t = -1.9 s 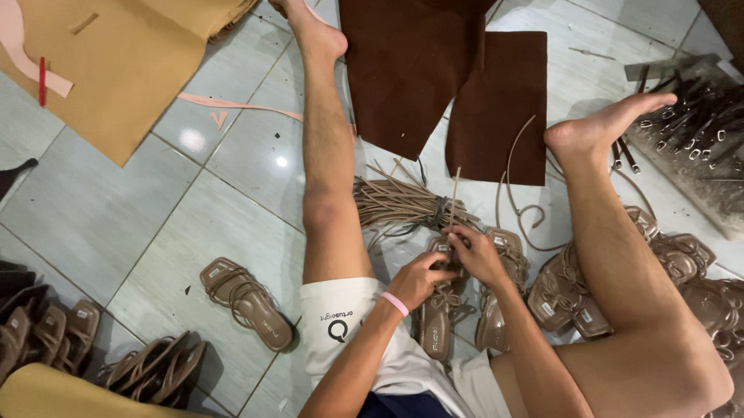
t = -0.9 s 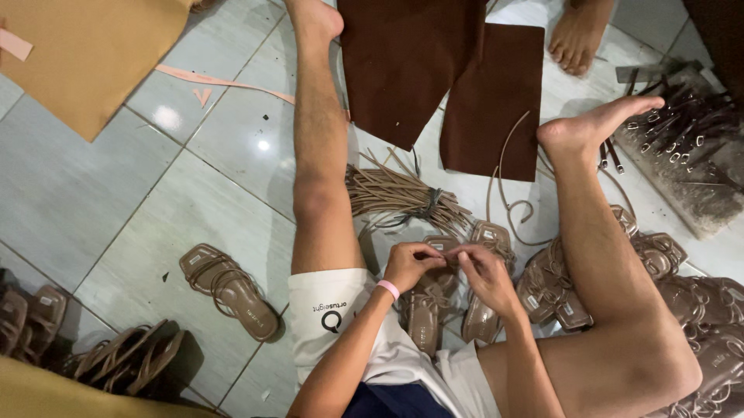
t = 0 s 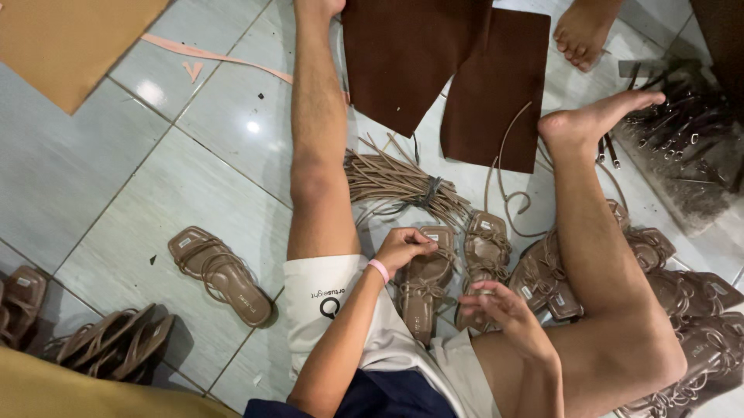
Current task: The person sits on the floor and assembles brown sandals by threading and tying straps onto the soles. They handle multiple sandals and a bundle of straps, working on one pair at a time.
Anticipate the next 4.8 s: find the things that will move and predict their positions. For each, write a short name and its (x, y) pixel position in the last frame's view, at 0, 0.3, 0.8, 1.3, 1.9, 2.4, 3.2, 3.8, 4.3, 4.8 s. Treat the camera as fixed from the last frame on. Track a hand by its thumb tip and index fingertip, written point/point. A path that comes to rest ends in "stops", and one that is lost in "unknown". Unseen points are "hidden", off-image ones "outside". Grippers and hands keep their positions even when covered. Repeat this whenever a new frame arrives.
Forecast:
thin brown strap: (453, 266) (459, 275) (434, 262) (452, 267) (469, 262) (433, 264) (430, 265) (444, 259) (466, 281) (441, 264)
left hand: (433, 248)/(430, 247) (436, 252)/(429, 253) (436, 261)/(430, 258) (440, 263)/(437, 257) (433, 251)/(429, 252) (434, 253)/(429, 254) (436, 254)/(430, 256) (438, 256)/(436, 256) (439, 261)/(435, 260) (433, 257)/(434, 256)
right hand: (483, 298)/(472, 289) (479, 317)/(472, 314) (442, 280)/(447, 269) (459, 279)/(466, 269) (496, 289)/(492, 283) (429, 280)/(432, 276) (424, 271)/(428, 269) (449, 265)/(453, 259) (497, 304)/(503, 298) (453, 273)/(450, 265)

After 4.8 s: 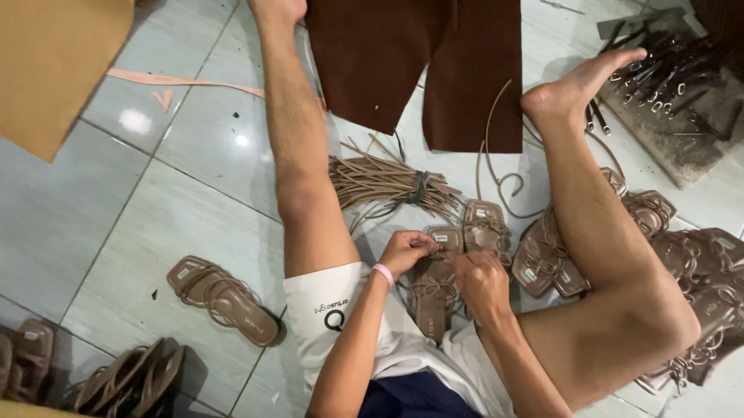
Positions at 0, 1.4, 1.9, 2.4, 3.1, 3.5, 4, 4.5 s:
thin brown strap: (443, 254) (436, 255) (442, 266) (445, 269) (452, 266) (453, 252) (445, 247) (442, 250)
right hand: (456, 264)/(451, 257) (441, 265)/(446, 259) (453, 282)/(454, 277) (453, 279)/(453, 275) (468, 280)/(464, 274) (477, 253)/(476, 241) (458, 252)/(458, 245) (457, 255)/(455, 248)

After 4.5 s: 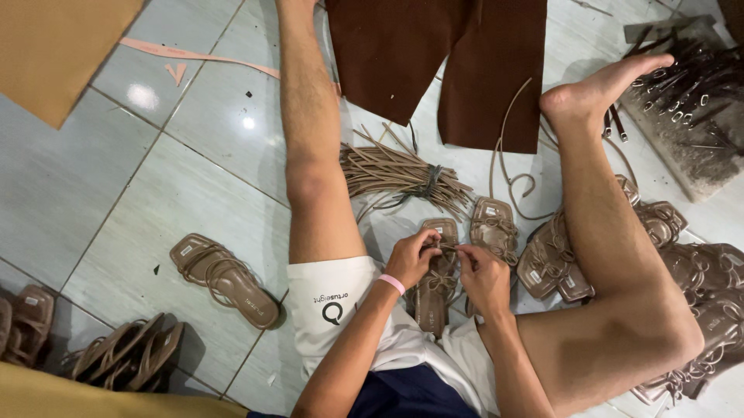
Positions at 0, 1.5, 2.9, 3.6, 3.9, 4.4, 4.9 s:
brown strappy sandal: (436, 279) (431, 283) (548, 366) (599, 389) (602, 391) (598, 391) (591, 382)
thin brown strap: (448, 246) (438, 255) (501, 394) (526, 406) (548, 417) (539, 397) (558, 416)
left hand: (438, 250)/(436, 236) (429, 251)/(431, 236) (482, 390)/(495, 378) (526, 410)/(536, 401) outside/(551, 415) (543, 417)/(553, 406) (547, 415)/(550, 401)
right hand: (462, 252)/(461, 245) (441, 272)/(449, 255) outside outside outside (560, 408)/(555, 387) outside/(564, 417)

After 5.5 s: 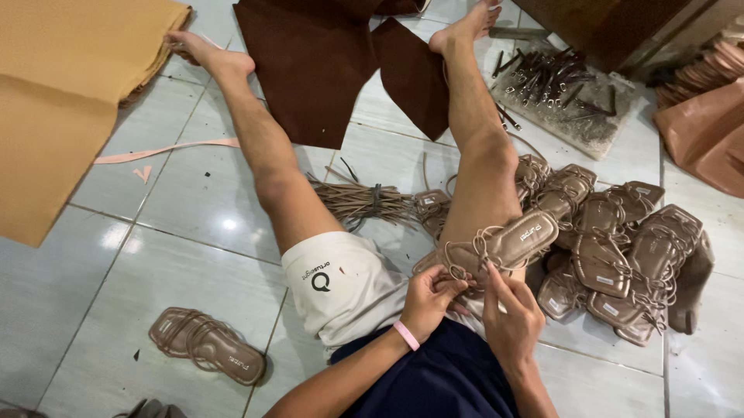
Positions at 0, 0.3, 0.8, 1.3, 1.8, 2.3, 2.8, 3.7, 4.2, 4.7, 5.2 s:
brown strappy sandal: (488, 250) (484, 250) (484, 256) (483, 266) (490, 328) (478, 321) stops
thin brown strap: (467, 280) (461, 282) (459, 285) (455, 291) (458, 283) (452, 292) (452, 289) (437, 291) stops
left hand: (464, 284)/(467, 278) (462, 288)/(463, 282) (461, 293)/(464, 285) (452, 299)/(457, 292) (445, 288)/(455, 277) (442, 295)/(441, 291) (437, 292)/(439, 290) (434, 289)/(435, 287) (436, 289)/(433, 282) (435, 285)/(434, 287) (429, 282)/(429, 283)
right hand: (490, 283)/(494, 263) (484, 303)/(475, 282) (474, 303)/(467, 285) (465, 309)/(464, 296) (473, 293)/(467, 273) (458, 306)/(465, 297) (462, 296)/(467, 294) (440, 297)/(439, 282) (446, 302)/(441, 279) (445, 297)/(442, 284) (448, 300)/(445, 278)

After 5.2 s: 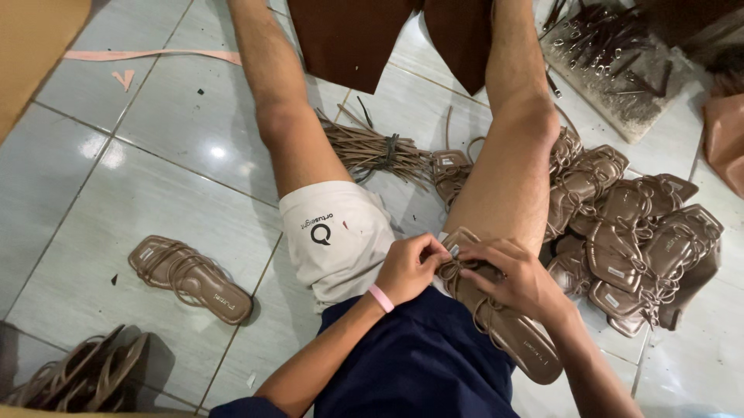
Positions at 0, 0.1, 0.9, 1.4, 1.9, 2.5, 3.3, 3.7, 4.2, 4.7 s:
thin brown strap: (456, 264) (459, 263) (468, 256) (471, 256) (470, 255) (465, 256) (470, 252) (467, 257) stops
left hand: (448, 254)/(446, 254) (450, 255)/(448, 253) (470, 266)/(459, 256) (471, 267)/(465, 254) (467, 264)/(466, 253) (465, 271)/(462, 247) (463, 263)/(463, 251) (467, 275)/(456, 254) (469, 287)/(465, 243) (473, 280)/(458, 256)
right hand: (468, 277)/(468, 253) (475, 276)/(483, 254) (478, 261)/(478, 262) (475, 260)/(473, 261) (478, 259)/(480, 256) (471, 267)/(474, 261) (476, 265)/(477, 266) (473, 268)/(473, 261) (493, 268)/(480, 245) (485, 268)/(472, 253)

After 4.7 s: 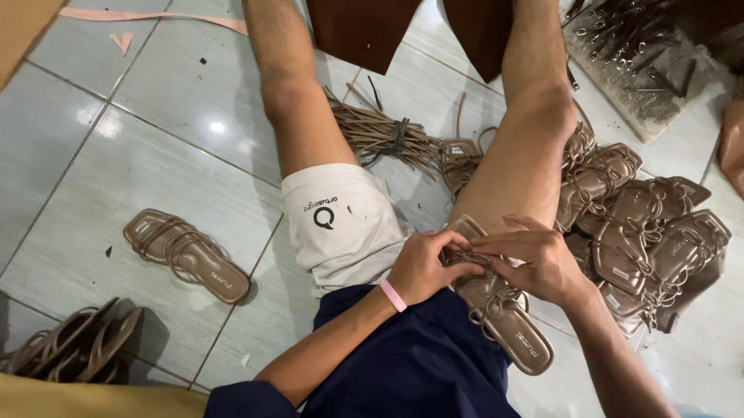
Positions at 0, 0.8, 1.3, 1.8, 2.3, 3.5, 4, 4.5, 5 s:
left hand: (478, 272)/(464, 248) (472, 261)/(464, 241) (449, 258)/(438, 246) (458, 263)/(444, 266) (458, 269)/(450, 260) (452, 255)/(453, 251) (453, 251)/(448, 252) (448, 250)/(451, 246) (472, 238)/(476, 228)
right hand: (490, 261)/(478, 246) (484, 236)/(482, 228) (481, 244)/(474, 228) (482, 257)/(479, 243) (480, 251)/(478, 234) (496, 265)/(478, 248) (470, 259)/(468, 240) (465, 258)/(462, 245) (487, 257)/(488, 243)

